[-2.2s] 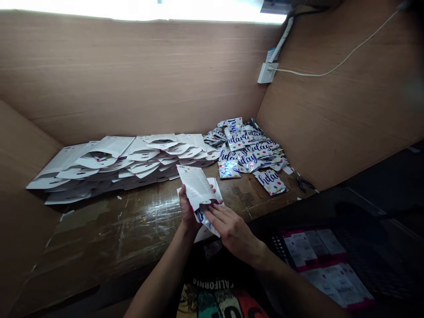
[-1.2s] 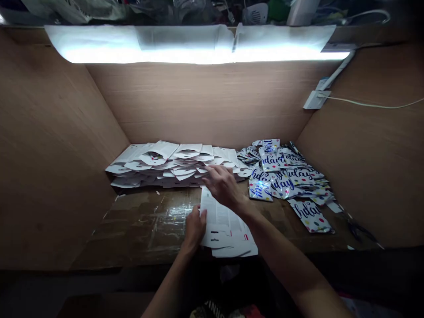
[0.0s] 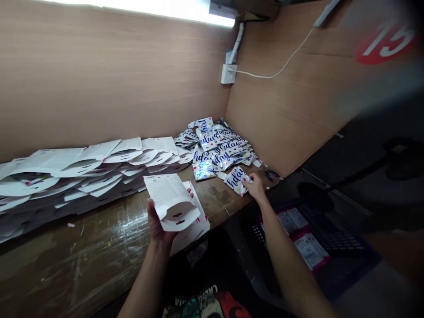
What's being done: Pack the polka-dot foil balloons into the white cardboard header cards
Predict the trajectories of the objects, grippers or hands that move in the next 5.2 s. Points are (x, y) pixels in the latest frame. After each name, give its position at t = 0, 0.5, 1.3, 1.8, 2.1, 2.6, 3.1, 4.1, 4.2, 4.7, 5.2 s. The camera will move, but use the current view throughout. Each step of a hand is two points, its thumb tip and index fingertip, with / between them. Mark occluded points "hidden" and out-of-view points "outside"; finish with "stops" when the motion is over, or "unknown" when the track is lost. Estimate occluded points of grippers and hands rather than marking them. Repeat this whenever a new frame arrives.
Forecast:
white cardboard header card: (171, 201) (171, 194) (167, 193) (180, 196) (132, 154) (128, 151) stops
white cardboard header card: hidden hidden hidden hidden (170, 226) (155, 207) (162, 202) (159, 199) (159, 200) (165, 195) (163, 199)
polka-dot foil balloon: (237, 180) (190, 221) (171, 232) hidden hidden hidden hidden hidden hidden hidden hidden
polka-dot foil balloon: (203, 170) (203, 170) (203, 170) (203, 170) (203, 170) (203, 170) (203, 170) (196, 169) (200, 171) (175, 221) hidden
left hand: (151, 200)/(178, 188) (155, 196)/(179, 187) (149, 202)/(174, 192) (159, 206)/(184, 196) (172, 223)/(148, 212) (139, 210)/(146, 210) (138, 205)/(176, 191) (142, 198)/(167, 189) (141, 199)/(167, 188) (152, 197)/(179, 190) (155, 205)/(182, 194)
right hand: (240, 177)/(249, 179) (205, 232)/(190, 228) (181, 235)/(169, 237) (165, 249)/(170, 225) (123, 180)/(128, 180) (177, 214)/(179, 203) (191, 198)/(192, 205) (199, 171)/(200, 170) (201, 179)/(200, 177) (185, 219)/(171, 213) (168, 239)/(171, 221)

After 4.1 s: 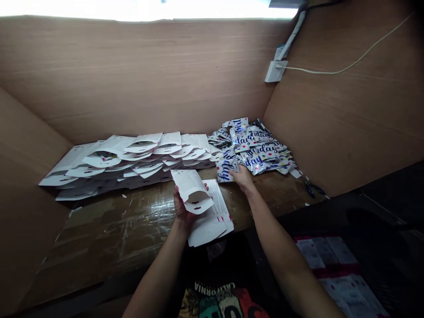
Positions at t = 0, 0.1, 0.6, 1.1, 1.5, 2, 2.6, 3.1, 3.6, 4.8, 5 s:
white cardboard header card: (192, 190) (192, 192) (200, 187) (204, 190) (157, 144) (172, 141) (189, 138) stops
white cardboard header card: hidden hidden hidden hidden (200, 211) (199, 203) (187, 195) (188, 191) (190, 185) (197, 190) (192, 191)
polka-dot foil balloon: (227, 168) (232, 171) (204, 214) hidden hidden hidden hidden hidden hidden hidden hidden
polka-dot foil balloon: hidden hidden (228, 164) (228, 164) (228, 164) (228, 164) (231, 164) (226, 179) (200, 222) (193, 215) (192, 214)
left hand: (177, 186)/(198, 182) (176, 186)/(198, 182) (186, 187)/(209, 185) (189, 195)/(212, 190) (190, 213)/(176, 198) (175, 196)/(191, 194) (168, 192)/(195, 184) (171, 189)/(191, 180) (178, 188)/(204, 184) (183, 195)/(203, 189) (181, 195)/(202, 190)
right hand: (230, 171)/(230, 170) (231, 179)/(230, 177) (213, 214)/(201, 205) (196, 229)/(200, 213) (158, 168)/(162, 163) (207, 216)/(205, 210) (230, 162)/(236, 163) (237, 187)/(235, 186) (212, 234)/(201, 231) (203, 221)/(193, 213) (190, 233)/(191, 209)

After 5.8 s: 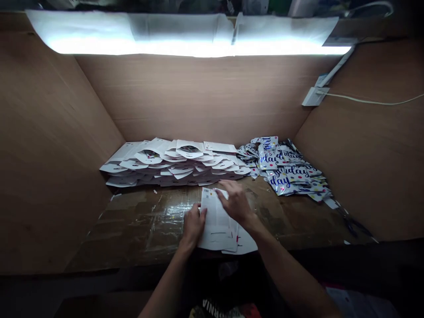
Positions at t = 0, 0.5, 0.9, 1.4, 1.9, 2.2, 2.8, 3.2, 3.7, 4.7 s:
white cardboard header card: (215, 218) (227, 209) (214, 200) (219, 203) (224, 206) (221, 200) (216, 197) (217, 199) (216, 149) (190, 149)
white cardboard header card: hidden hidden hidden hidden hidden hidden hidden hidden (225, 228) (232, 211)
polka-dot foil balloon: hidden hidden hidden hidden (293, 210) (254, 213) (229, 233) (231, 223) hidden hidden
bunch of polka-dot foil balloons: (291, 178) (291, 178) (291, 178) (285, 180) (280, 196) (286, 203) stops
left hand: (207, 209)/(203, 206) (211, 199)/(240, 202) (203, 195)/(227, 191) (207, 197)/(232, 193) (215, 198)/(233, 197) (211, 194)/(227, 190) (205, 196)/(229, 194) (208, 196)/(230, 194) (229, 209)/(221, 195) (211, 201)/(239, 207)
right hand: (217, 191)/(216, 184) (240, 224)/(236, 226) (281, 184)/(289, 186) (292, 180)/(301, 177) (291, 203)/(290, 205) (270, 221)/(269, 225) (236, 245)/(219, 226) (236, 230)/(227, 218) (209, 174)/(210, 173) (243, 227)/(238, 233)

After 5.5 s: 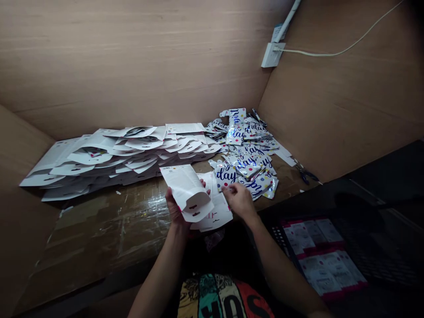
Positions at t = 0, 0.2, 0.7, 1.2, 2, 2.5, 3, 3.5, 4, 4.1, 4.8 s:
white cardboard header card: (187, 192) (189, 190) (188, 183) (188, 185) (194, 184) (138, 135) stops
white cardboard header card: hidden hidden hidden hidden hidden (197, 209) (198, 189) (188, 189) (184, 188) (185, 188) (186, 181)
polka-dot foil balloon: (227, 176) (224, 175) (207, 210) (224, 210) hidden hidden hidden hidden hidden hidden hidden
polka-dot foil balloon: hidden hidden hidden hidden hidden hidden (244, 161) (244, 161) (256, 156) (260, 154) (194, 215)
left hand: (172, 187)/(194, 178) (171, 185)/(192, 176) (173, 180)/(196, 174) (168, 181)/(193, 173) (182, 185)/(206, 182) (183, 204)/(177, 200) (175, 190)/(188, 189) (168, 188)/(200, 181) (162, 185)/(189, 176) (163, 183)/(188, 175) (166, 183)/(195, 176)
right hand: (220, 189)/(226, 192) (225, 181)/(233, 178) (217, 221)/(205, 224) (223, 228)/(216, 232) (201, 219)/(195, 207) (119, 170)/(118, 161) (209, 207)/(207, 200) (228, 181)/(233, 181) (268, 158)/(266, 154) (270, 158)/(268, 153) (200, 229)/(187, 222)

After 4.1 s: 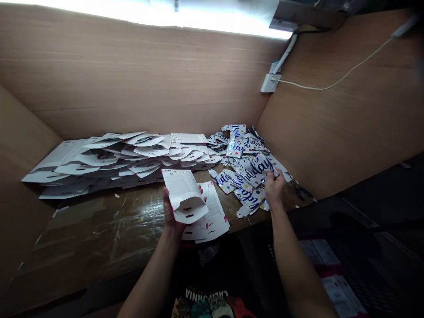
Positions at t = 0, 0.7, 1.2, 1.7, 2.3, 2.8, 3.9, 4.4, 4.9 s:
white cardboard header card: (189, 139) (189, 139) (189, 139) (189, 139) (189, 139) (189, 139) (189, 139) (208, 173) (218, 183)
white cardboard header card: (185, 195) (186, 188) (188, 191) (202, 159) (150, 139) (150, 139) hidden hidden hidden
white cardboard header card: hidden hidden hidden (192, 210) (190, 212) (199, 199) (204, 190) (209, 201) (217, 212)
polka-dot foil balloon: (260, 167) (195, 220) (197, 213) hidden hidden hidden hidden hidden hidden
left hand: (167, 187)/(191, 182) (170, 187)/(197, 183) (172, 190)/(196, 185) (197, 204)/(191, 190) (183, 211)/(175, 205) (188, 192)/(189, 196) (170, 162)/(157, 147) (212, 169)/(196, 161) (220, 197)/(215, 184)
right hand: (269, 171)/(267, 167) (199, 236)/(187, 227) (201, 220)/(190, 215) (196, 184)/(189, 180) (208, 203)/(207, 201) (209, 214)/(214, 198) (214, 196)/(214, 192) (218, 196)/(216, 193) (223, 206)/(219, 199)

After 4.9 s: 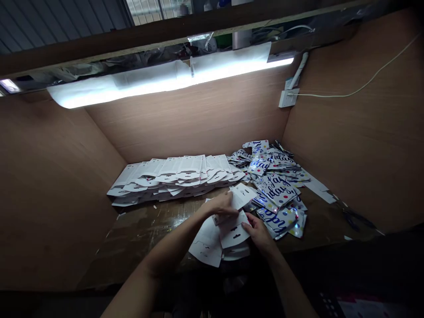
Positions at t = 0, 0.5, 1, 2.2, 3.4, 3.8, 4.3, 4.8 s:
white cardboard header card: (235, 200) (195, 164) (190, 165) stops
white cardboard header card: (234, 230) (237, 218) (212, 223) (206, 207) (213, 196) (210, 165) stops
white cardboard header card: (206, 243) (206, 243) (206, 243) (206, 243) (206, 243) (209, 236) (217, 218) (213, 216)
left hand: (238, 215)/(235, 201) (195, 167)/(201, 169) (194, 214)/(225, 213) (193, 201)/(206, 192) (203, 203)/(221, 202) (205, 230)/(199, 227) (204, 213)/(203, 218) (201, 213)/(224, 211)
right hand: (240, 223)/(237, 216) (250, 226)/(248, 220) (229, 232)/(226, 228) (275, 201)/(276, 190) (216, 220)/(216, 215) (211, 183)/(211, 175) (228, 235)/(228, 225) (231, 230)/(229, 247)

